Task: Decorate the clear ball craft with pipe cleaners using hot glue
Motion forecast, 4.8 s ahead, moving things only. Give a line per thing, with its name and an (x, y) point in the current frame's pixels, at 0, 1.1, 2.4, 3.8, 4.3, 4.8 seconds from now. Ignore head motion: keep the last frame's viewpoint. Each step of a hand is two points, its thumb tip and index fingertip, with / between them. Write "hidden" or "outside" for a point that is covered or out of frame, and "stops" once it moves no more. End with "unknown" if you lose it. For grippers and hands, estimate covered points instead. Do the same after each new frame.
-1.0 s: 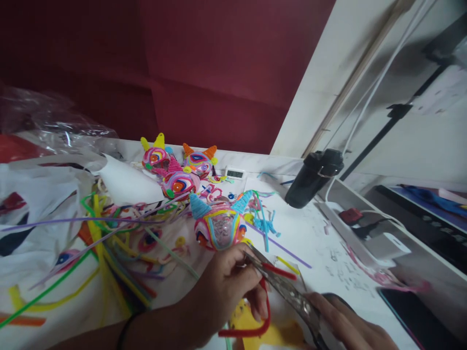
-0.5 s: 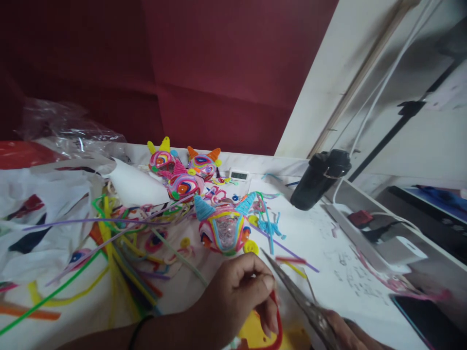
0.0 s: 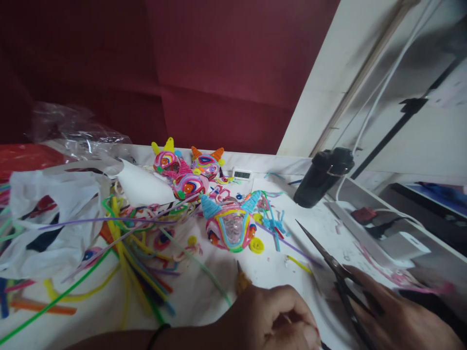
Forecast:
black-handled metal scissors: (340, 274) (358, 253) stops
red pipe cleaner: hidden (306, 266) (238, 212) (238, 235) (238, 240) (234, 241)
left hand: (317, 341)/(310, 340) (283, 258)/(285, 261) (231, 215)/(228, 216) (227, 233)/(234, 232) (227, 237)/(234, 236) (219, 224)/(221, 221)
right hand: (350, 289)/(342, 269) (346, 291)/(331, 290) (246, 215)/(247, 227) (253, 223)/(249, 232) (250, 227)/(246, 237) (253, 231)/(247, 244)

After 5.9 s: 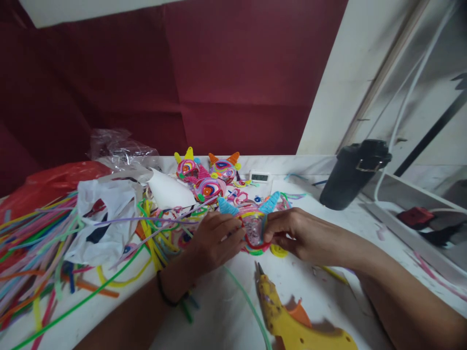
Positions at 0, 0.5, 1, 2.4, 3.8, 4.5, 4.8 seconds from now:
right hand: (279, 241)/(267, 251) (281, 243)/(269, 251) (281, 244)/(267, 252) (260, 249)/(252, 248) (260, 245)/(258, 259) (271, 243)/(274, 255) (275, 246)/(276, 258)

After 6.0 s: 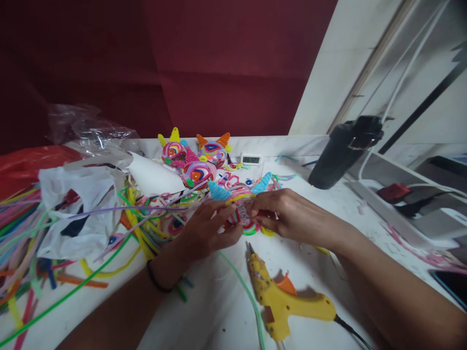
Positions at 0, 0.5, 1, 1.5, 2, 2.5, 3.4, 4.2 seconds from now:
red pipe cleaner: (252, 225) (250, 223) (255, 217) (255, 215) (255, 214) stops
left hand: (231, 226)/(240, 229) (231, 226)/(245, 228) (229, 223)/(246, 227) (228, 220)/(251, 225) stops
right hand: (259, 215)/(254, 223) (256, 210)/(251, 213) (258, 199)/(254, 202) (258, 199)/(252, 201) (256, 198)/(256, 201) stops

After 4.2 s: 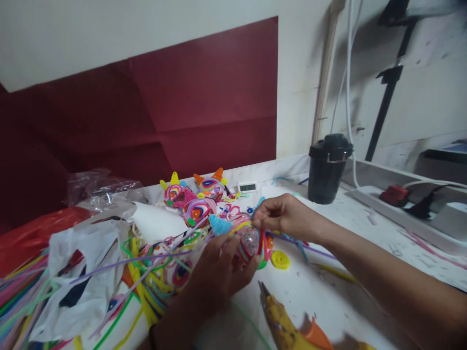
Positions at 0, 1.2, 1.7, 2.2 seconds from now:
red pipe cleaner: (263, 243) (257, 247) (286, 239) (318, 296)
left hand: (240, 262)/(257, 258) (237, 261)/(256, 257) (238, 261)/(257, 260) (232, 252)/(231, 238)
right hand: (257, 226)/(256, 227) (270, 227)/(268, 232) (317, 238)/(321, 240) (345, 339)/(324, 312)

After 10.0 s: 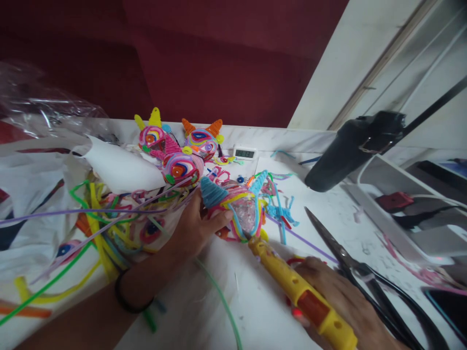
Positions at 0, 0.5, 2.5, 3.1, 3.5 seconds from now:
yellow hot glue gun: (298, 289) (297, 289) (308, 276) (308, 273) (308, 271)
right hand: (296, 308)/(280, 288) (297, 310)/(281, 286) (310, 309)/(300, 281) unknown

